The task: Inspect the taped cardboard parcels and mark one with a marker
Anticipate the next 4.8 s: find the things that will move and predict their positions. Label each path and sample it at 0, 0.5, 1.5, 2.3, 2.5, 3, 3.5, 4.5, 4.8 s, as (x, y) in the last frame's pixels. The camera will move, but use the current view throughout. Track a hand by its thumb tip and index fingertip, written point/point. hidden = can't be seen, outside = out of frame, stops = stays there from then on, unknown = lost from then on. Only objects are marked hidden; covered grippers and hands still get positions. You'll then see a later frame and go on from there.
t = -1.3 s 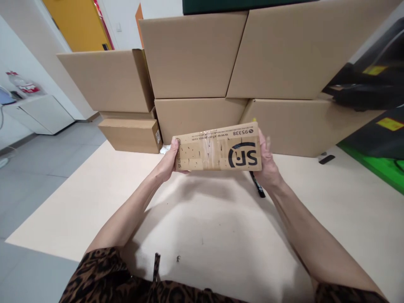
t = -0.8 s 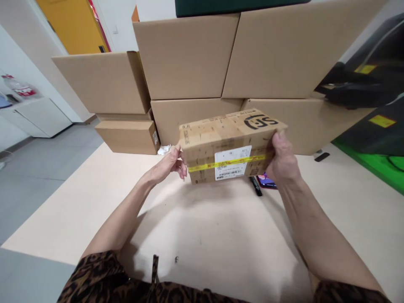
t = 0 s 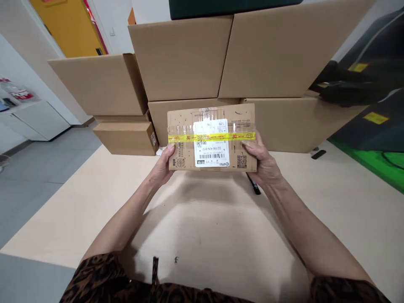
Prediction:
small cardboard parcel with yellow tape: (212, 138) (212, 138) (203, 141) (200, 139) (203, 131) (219, 135) (220, 140) (214, 143) (216, 144)
left hand: (172, 144)/(182, 144) (173, 144)/(184, 145) (180, 146)/(170, 137) (190, 159)/(164, 131) (202, 173)/(186, 143) (204, 177)/(181, 137) (186, 155)/(181, 136) (188, 154)/(180, 139) (190, 156)/(182, 142)
right hand: (242, 145)/(239, 122) (241, 148)/(240, 122) (220, 175)/(235, 127) (243, 144)/(236, 131) (234, 142)/(219, 142) (257, 135)/(248, 132) (265, 131)/(243, 130) (234, 141)/(235, 130) (251, 130)/(240, 132)

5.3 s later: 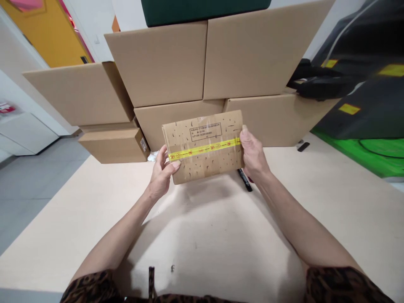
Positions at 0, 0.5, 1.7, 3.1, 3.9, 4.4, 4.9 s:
small cardboard parcel with yellow tape: (205, 147) (203, 148) (195, 157) (192, 158) (189, 158) stops
left hand: (178, 161)/(171, 148) (178, 162)/(169, 147) (221, 190)/(218, 155) (206, 184)/(205, 156) (215, 185)/(208, 151) (231, 191)/(218, 148) (207, 183)/(191, 141)
right hand: (241, 128)/(222, 130) (235, 129)/(218, 129) (218, 142)/(221, 138) (215, 145)/(218, 142) (213, 146)/(214, 142) (226, 138)/(206, 140) (206, 151)/(206, 142)

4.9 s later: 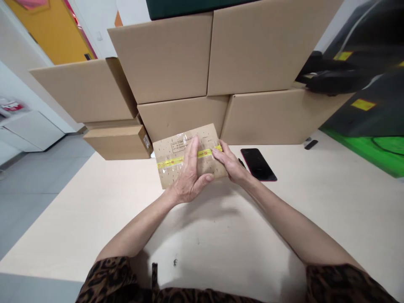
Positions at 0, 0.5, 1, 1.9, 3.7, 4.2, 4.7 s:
small cardboard parcel with yellow tape: (190, 157) (185, 166) (184, 165) (177, 160) (193, 165) (200, 158) (205, 171)
left hand: (210, 180)/(195, 137) (161, 158)/(159, 152) (162, 164)/(157, 152) (155, 162)/(149, 155) (169, 180)/(148, 149) (178, 196)/(170, 168) unknown
right hand: (210, 148)/(209, 139) (209, 149)/(202, 147) (212, 148)/(204, 146) (207, 163)/(210, 139) (229, 138)/(213, 148) (233, 152)/(226, 154) (258, 133)/(226, 125)

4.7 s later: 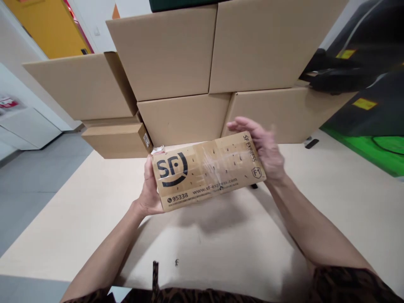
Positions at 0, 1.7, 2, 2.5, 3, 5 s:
small cardboard parcel with yellow tape: (207, 171) (193, 169) (192, 184) (192, 167) (187, 158) (195, 169)
right hand: (264, 132)/(230, 124) (211, 184)/(208, 146) (206, 192)/(200, 155) unknown

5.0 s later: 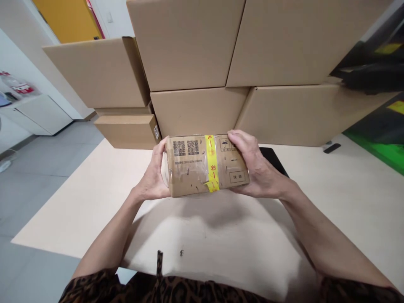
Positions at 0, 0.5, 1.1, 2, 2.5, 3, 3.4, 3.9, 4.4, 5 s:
small cardboard parcel with yellow tape: (207, 163) (203, 161) (197, 157) (194, 145) (192, 142) (202, 137) (209, 134) (206, 138) (208, 137) (204, 143)
right hand: (221, 186)/(227, 135) (218, 181)/(231, 136) (232, 147)/(222, 139) (204, 174)/(232, 136) (217, 158)/(235, 129) (222, 153)/(219, 141) (226, 154)/(228, 143) (222, 154)/(224, 145) (224, 153)/(227, 148) (217, 158)/(218, 153)

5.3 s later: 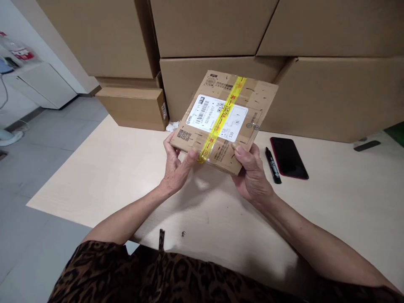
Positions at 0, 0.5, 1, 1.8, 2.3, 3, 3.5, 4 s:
small cardboard parcel with yellow tape: (223, 121) (231, 115) (218, 127) (211, 138) (211, 151) (238, 149) (255, 164) (224, 152)
left hand: (198, 153)/(181, 131) (180, 143)/(185, 133) (186, 154)/(177, 115) (154, 127)/(165, 111) (196, 156)/(195, 139) (201, 182)/(204, 153) unknown
right hand: (235, 145)/(239, 138) (242, 143)/(246, 134) (237, 152)/(232, 132) (230, 157)/(227, 140) (241, 149)/(250, 110) (362, 153)/(329, 87) (352, 94)/(311, 106) (239, 187)/(260, 103)

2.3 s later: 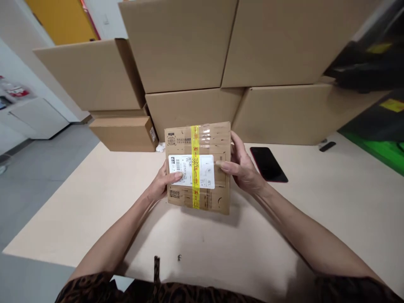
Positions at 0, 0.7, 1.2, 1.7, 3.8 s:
small cardboard parcel with yellow tape: (198, 167) (215, 165) (228, 177) (206, 168) (198, 162)
left hand: (183, 175)/(183, 158) (190, 199)/(190, 171) unknown
right hand: (220, 165)/(225, 129) (286, 163)/(266, 115) (278, 121)/(258, 128) (222, 200)/(226, 127) (207, 174)/(193, 173)

